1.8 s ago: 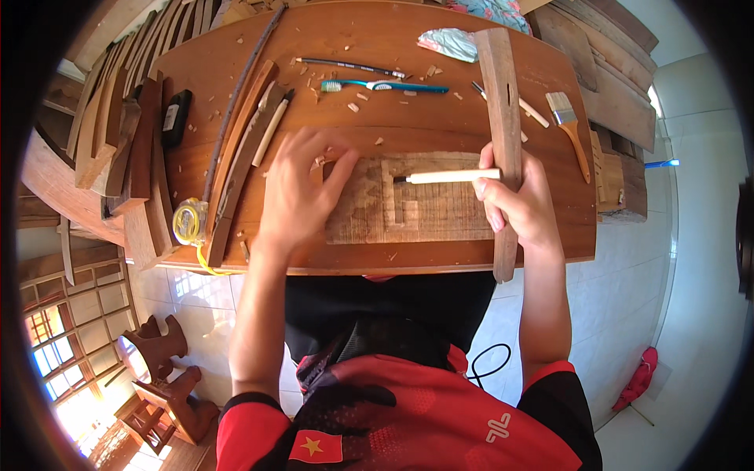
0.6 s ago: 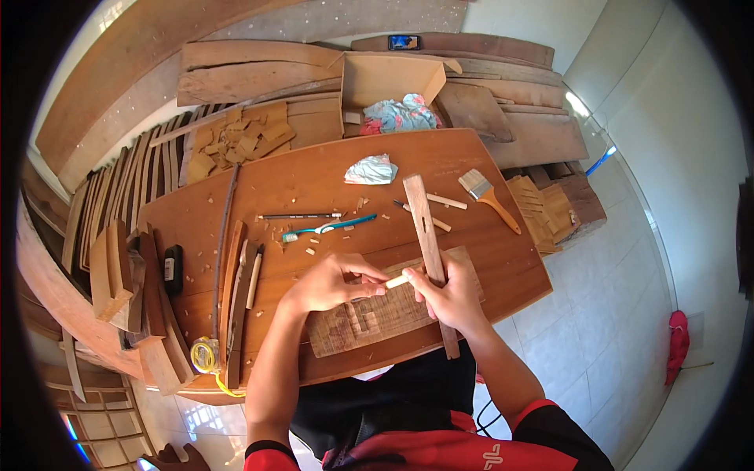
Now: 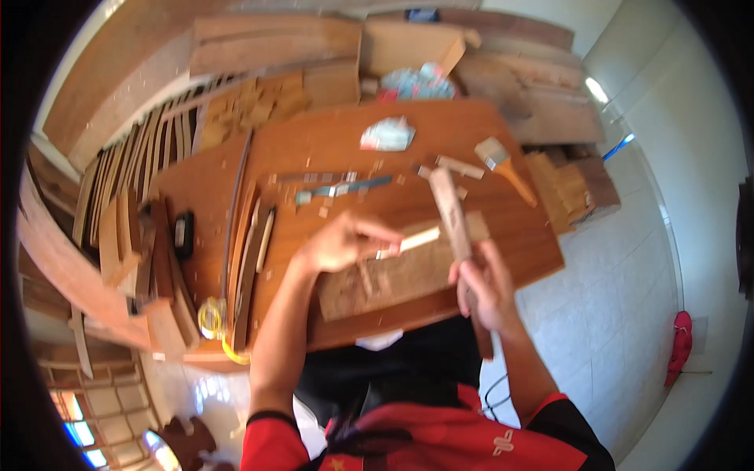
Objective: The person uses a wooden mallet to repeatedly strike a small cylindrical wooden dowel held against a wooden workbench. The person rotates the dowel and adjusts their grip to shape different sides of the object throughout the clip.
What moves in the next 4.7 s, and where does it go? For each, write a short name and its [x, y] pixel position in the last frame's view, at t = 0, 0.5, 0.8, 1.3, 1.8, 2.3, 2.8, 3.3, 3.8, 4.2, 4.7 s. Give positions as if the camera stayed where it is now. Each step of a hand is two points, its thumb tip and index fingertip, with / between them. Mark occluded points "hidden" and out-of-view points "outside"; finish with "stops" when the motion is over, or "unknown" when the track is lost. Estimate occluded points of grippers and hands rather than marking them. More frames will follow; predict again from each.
long wooden mallet stick with a slot: [463, 259] [477, 275] [472, 277] [472, 276] [474, 283] [464, 295] [475, 292] [454, 296] [454, 298] [464, 296] [459, 300]
small chisel with pale dowel handle: [408, 243] [406, 245] [405, 249] [404, 252] [406, 250] [403, 252] [401, 253] stops
left hand: [393, 248]/[401, 239] [395, 250]/[405, 240] [397, 253]/[405, 243] [397, 256]/[406, 245] [396, 257]/[402, 247] [395, 259]/[402, 247] [395, 259]/[399, 248] [391, 261]/[396, 253] [390, 263]/[392, 254] stops
right hand: [467, 262]/[462, 246] [479, 285]/[472, 264] [474, 287]/[467, 266] [474, 288]/[467, 268] [474, 292]/[468, 272] [469, 294]/[462, 277] [462, 300]/[457, 281] [462, 296]/[456, 277] [460, 296]/[454, 278] [467, 292]/[458, 276] [462, 297]/[453, 280]

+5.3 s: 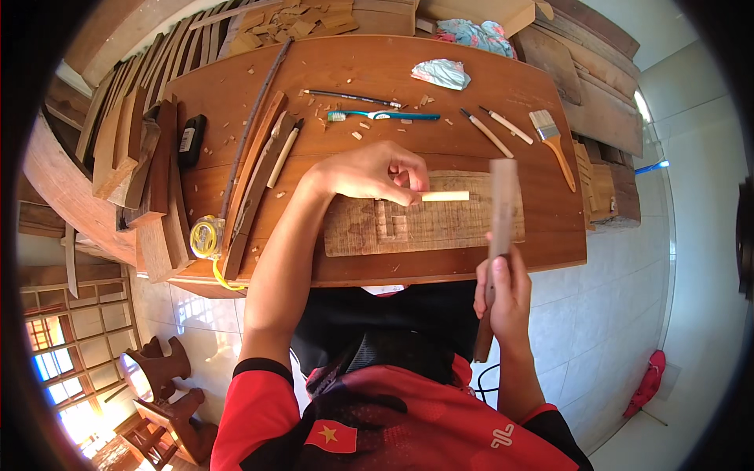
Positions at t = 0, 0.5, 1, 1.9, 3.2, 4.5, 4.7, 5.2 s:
long wooden mallet stick with a slot: [497, 257] [487, 250] [400, 182] [448, 151] [506, 198] [525, 226] [520, 236] [516, 236]
small chisel with pale dowel handle: [425, 197] [380, 148] [368, 97] [357, 96] [437, 170] [441, 178] [438, 179] [433, 180]
left hand: [412, 205]/[412, 198] [381, 151]/[380, 156] [370, 104]/[370, 107] [359, 95]/[362, 101] [432, 179]/[442, 169] [428, 186]/[442, 182] [423, 187]/[437, 184] [418, 189]/[432, 186]
right hand: [490, 261]/[482, 240] [484, 256]/[476, 240] [391, 200]/[408, 185] [422, 156]/[428, 152] [479, 183]/[481, 159] [520, 220]/[512, 209] [514, 232]/[504, 213] [506, 239]/[500, 225]

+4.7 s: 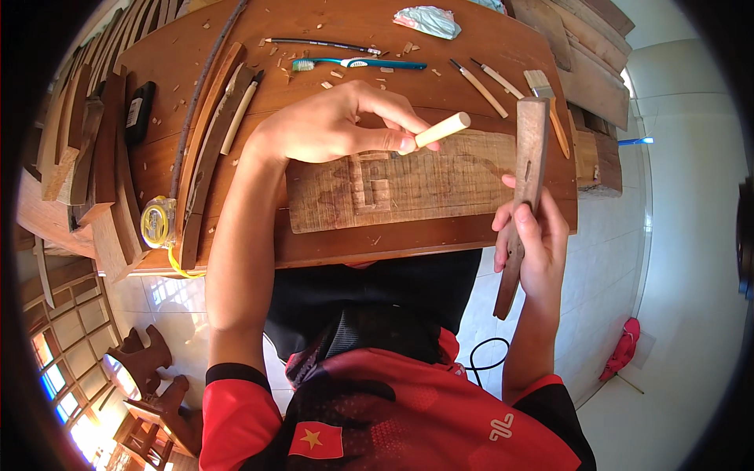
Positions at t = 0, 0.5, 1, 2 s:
long wooden mallet stick with a slot: [524, 206] [521, 206] [544, 209] [526, 225]
small chisel with pale dowel handle: [430, 135] [425, 136] [432, 140] [442, 146]
left hand: [412, 145]/[428, 142] [406, 147]/[422, 144] [416, 153]/[429, 150] [427, 154]/[445, 148]
right hand: [519, 202]/[505, 179] [511, 210]/[501, 192] [536, 213]/[524, 176] [520, 229]/[509, 205]

